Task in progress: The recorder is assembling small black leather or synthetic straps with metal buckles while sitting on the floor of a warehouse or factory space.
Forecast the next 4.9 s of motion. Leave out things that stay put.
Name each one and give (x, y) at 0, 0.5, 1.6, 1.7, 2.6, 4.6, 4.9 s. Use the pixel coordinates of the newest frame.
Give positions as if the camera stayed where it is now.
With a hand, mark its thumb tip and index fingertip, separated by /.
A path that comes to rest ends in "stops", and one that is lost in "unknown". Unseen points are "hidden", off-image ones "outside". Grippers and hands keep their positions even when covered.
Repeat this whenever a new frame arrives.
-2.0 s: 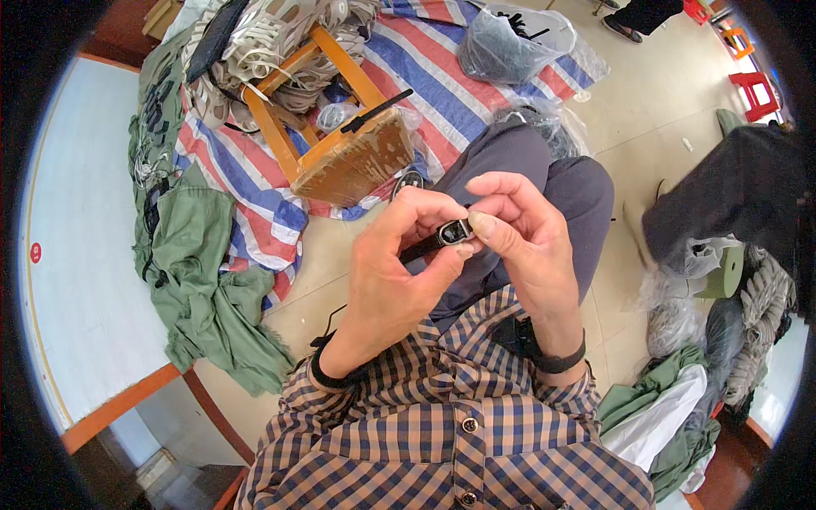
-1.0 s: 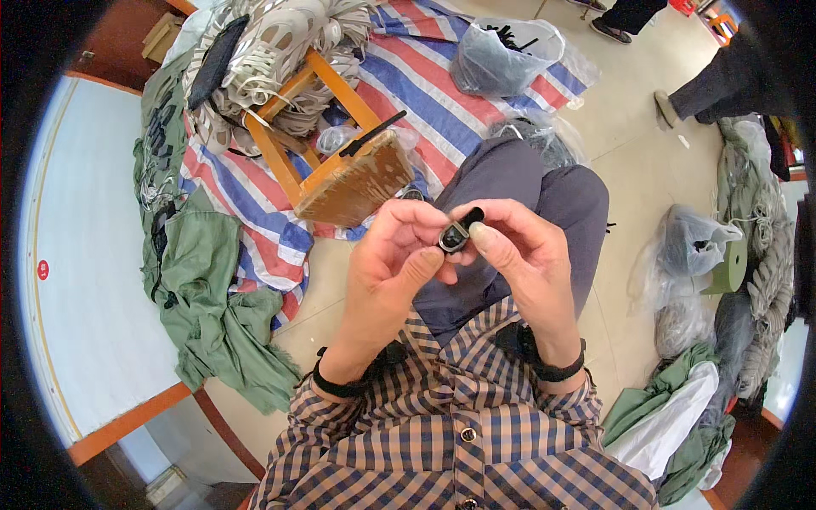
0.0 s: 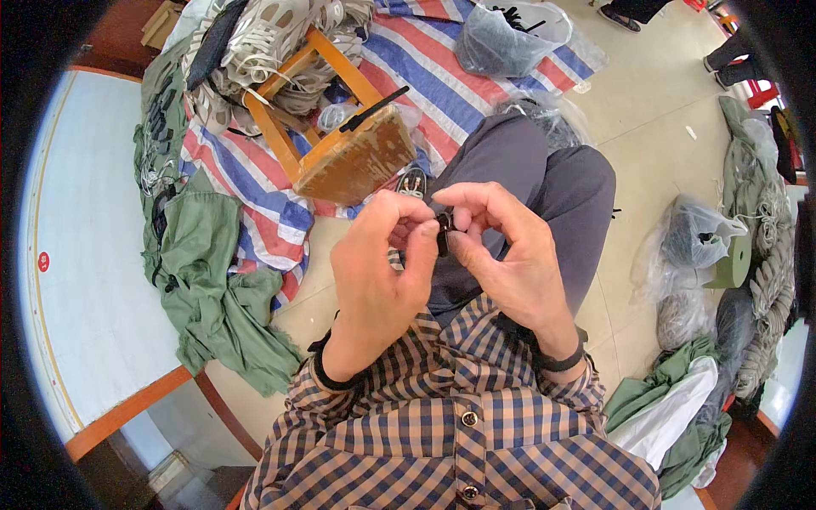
black strap with metal buckle: (444, 229) (441, 226) (447, 218) (447, 225) (447, 221) (473, 207) (462, 209)
left hand: (440, 233)/(422, 214) (429, 229)/(429, 209) (446, 225)/(431, 205) (459, 232)/(431, 205) (453, 240)/(442, 204) (466, 239)/(457, 180) (434, 197)/(444, 187)
right hand: (458, 237)/(450, 196) (456, 243)/(447, 196) (458, 231)/(455, 199) (454, 236)/(451, 204) (478, 210)/(471, 189) (491, 190)/(472, 194) (483, 193)/(464, 197)

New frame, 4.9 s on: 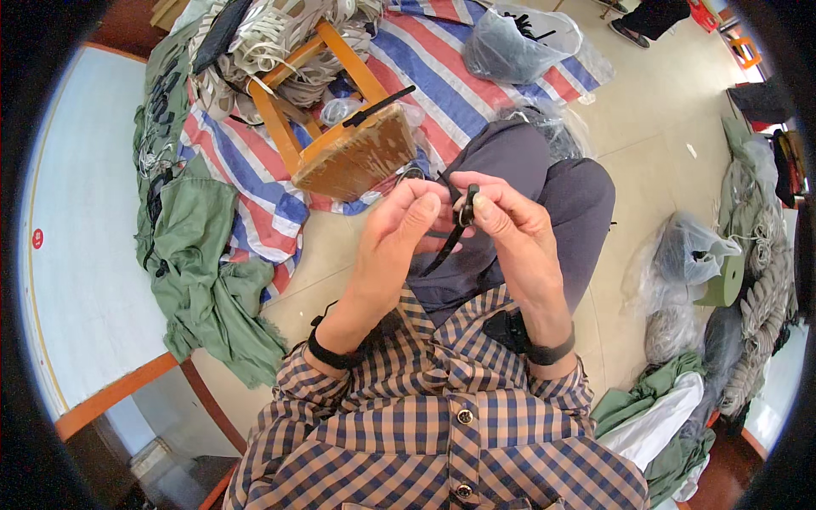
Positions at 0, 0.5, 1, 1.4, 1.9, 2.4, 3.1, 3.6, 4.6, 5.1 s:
black strap with metal buckle: (464, 214) (453, 197) (456, 198) (488, 180) (455, 195) (442, 206) (441, 207) (440, 207) (444, 187) (441, 190)
black strap with metal buckle: (376, 108) (376, 108) (376, 108) (371, 122) (427, 191) (423, 203) (424, 207) (422, 205) (362, 123) (387, 109)
left hand: (437, 200)/(446, 191) (408, 178)/(410, 177) (351, 132)/(343, 115) (346, 126)/(345, 121) (409, 182)/(412, 179) (408, 192)/(414, 168) (416, 193)/(415, 161) (419, 194)/(419, 162) (332, 137)/(338, 128) (330, 137)/(329, 122)
right hand: (486, 200)/(466, 202) (467, 186)/(454, 193) (471, 180)/(453, 192) (508, 168)/(486, 170) (474, 178)/(453, 180) (452, 187)/(434, 188) (451, 192)/(438, 187) (448, 194)/(438, 192) (456, 180)/(443, 178) (449, 177)/(438, 176)

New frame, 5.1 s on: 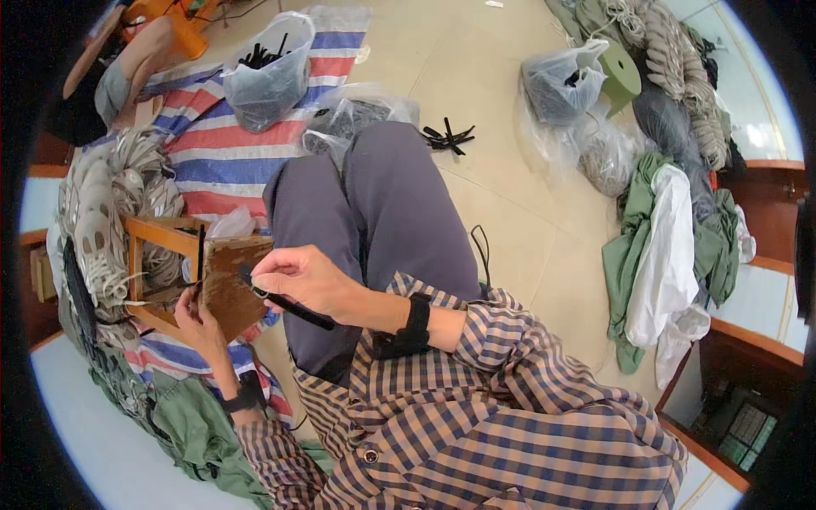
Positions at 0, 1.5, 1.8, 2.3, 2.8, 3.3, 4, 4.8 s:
black strap with metal buckle: (265, 292) (260, 276) (252, 267) (277, 254) (246, 316) (238, 329) (240, 320) (222, 360)
black strap with metal buckle: hidden hidden hidden hidden (299, 237) (348, 250) (299, 207) (272, 361)
bunch of black straps: (447, 136) (448, 147) (434, 158) (443, 151) hidden hidden hidden hidden
left hand: (198, 301)/(188, 291) (264, 286)/(280, 287) (256, 274)/(272, 276) (274, 261)/(300, 256) (242, 326)/(265, 315) (228, 337)/(254, 329) (239, 334)/(260, 317) (227, 372)/(241, 350)
right hand: (259, 279)/(256, 282) (458, 162)/(458, 145) (442, 173)/(441, 174) (466, 150)/(460, 146) (366, 99)/(359, 97) (361, 257)/(359, 251) (336, 199)/(326, 198) (290, 330)/(276, 326)

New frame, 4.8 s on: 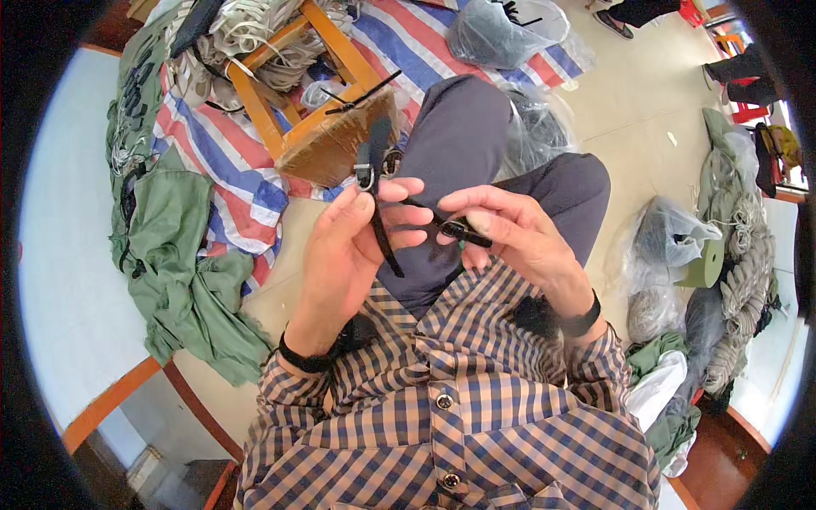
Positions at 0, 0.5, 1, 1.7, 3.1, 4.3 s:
black strap with metal buckle: (367, 181) (338, 207) (345, 212) (330, 199) (327, 185) (330, 186)
black strap with metal buckle: (455, 229) (454, 212) (455, 213) (418, 155) (361, 80) (340, 91)
left hand: (361, 197)/(399, 192) (332, 224)/(375, 212) (340, 229)/(382, 216) (327, 215)/(360, 201) (326, 201)/(346, 182) (329, 205)/(346, 187)
right hand: (479, 221)/(445, 206) (481, 203)/(467, 186) (484, 199)/(466, 183) (455, 146)/(439, 139) (388, 75)/(392, 79) (392, 27)/(386, 29)

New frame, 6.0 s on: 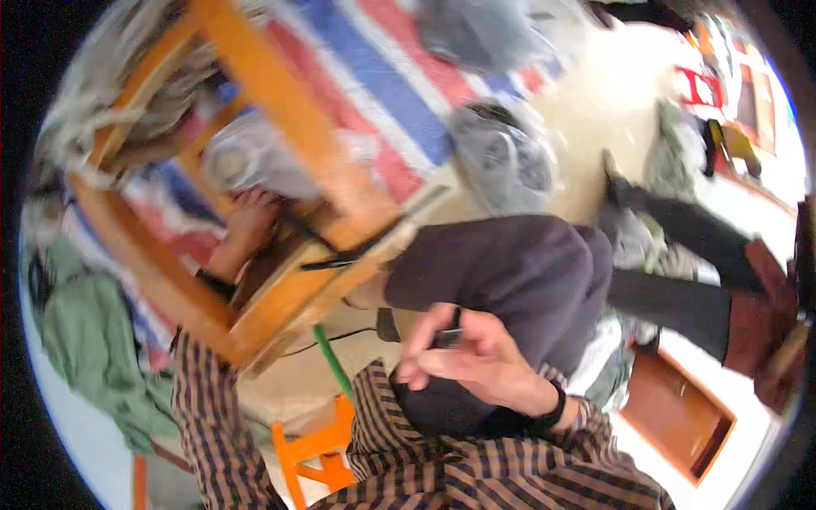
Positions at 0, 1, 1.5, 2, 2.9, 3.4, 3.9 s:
black strap with metal buckle: (450, 334) (597, 274) hidden hidden (511, 181) (563, 168) (642, 266)
black strap with metal buckle: hidden (194, 400) (304, 430) (465, 267) (404, 148) (416, 151) (416, 151)
bunch of black straps: hidden (562, 256) (513, 219) (535, 232) (507, 135) (460, 144) (460, 144)
left hand: (453, 348)/(463, 333) (210, 435)/(176, 397) (317, 464)/(277, 428) (450, 289)/(440, 249) (399, 160)/(389, 152) (417, 204)/(406, 182) (392, 159)/(391, 145)
right hand: (437, 349)/(426, 341) (593, 268)/(586, 269) (502, 225)/(514, 232) (508, 214)/(508, 218) (507, 165)/(523, 173) (549, 178)/(544, 175) (624, 269)/(612, 249)

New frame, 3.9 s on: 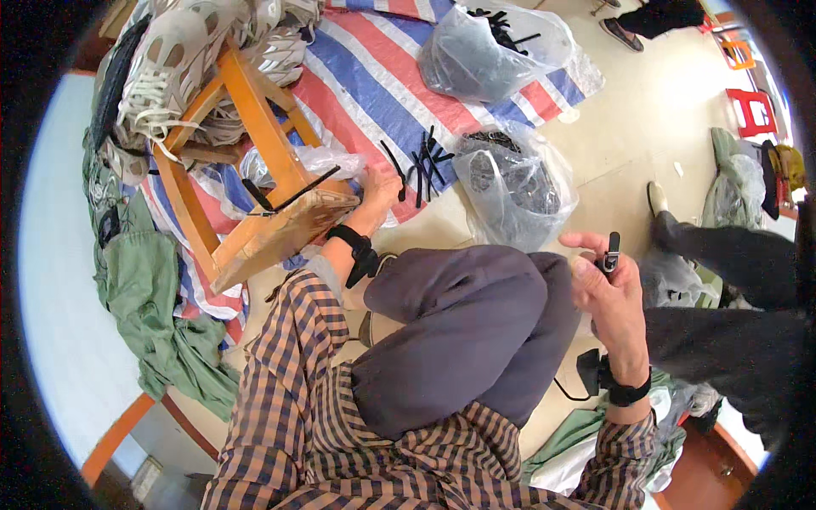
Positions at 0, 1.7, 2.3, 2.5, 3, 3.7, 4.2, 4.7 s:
black strap with metal buckle: (609, 259) (422, 478) (408, 477) (400, 475) (388, 458) (405, 449) (404, 454) (391, 464)
left hand: (397, 185)/(397, 173) (430, 481)/(421, 473) (418, 477)/(397, 490) (404, 474)/(386, 480) (386, 450)/(376, 469) (391, 456)/(392, 438) (403, 456)/(404, 441) (393, 463)/(376, 453)
right hand: (575, 261)/(564, 241) (460, 478)/(455, 458) (453, 474)/(445, 457) (447, 478)/(438, 460) (404, 462)/(424, 454) (421, 460)/(430, 444) (418, 466)/(422, 451) (415, 475)/(417, 454)

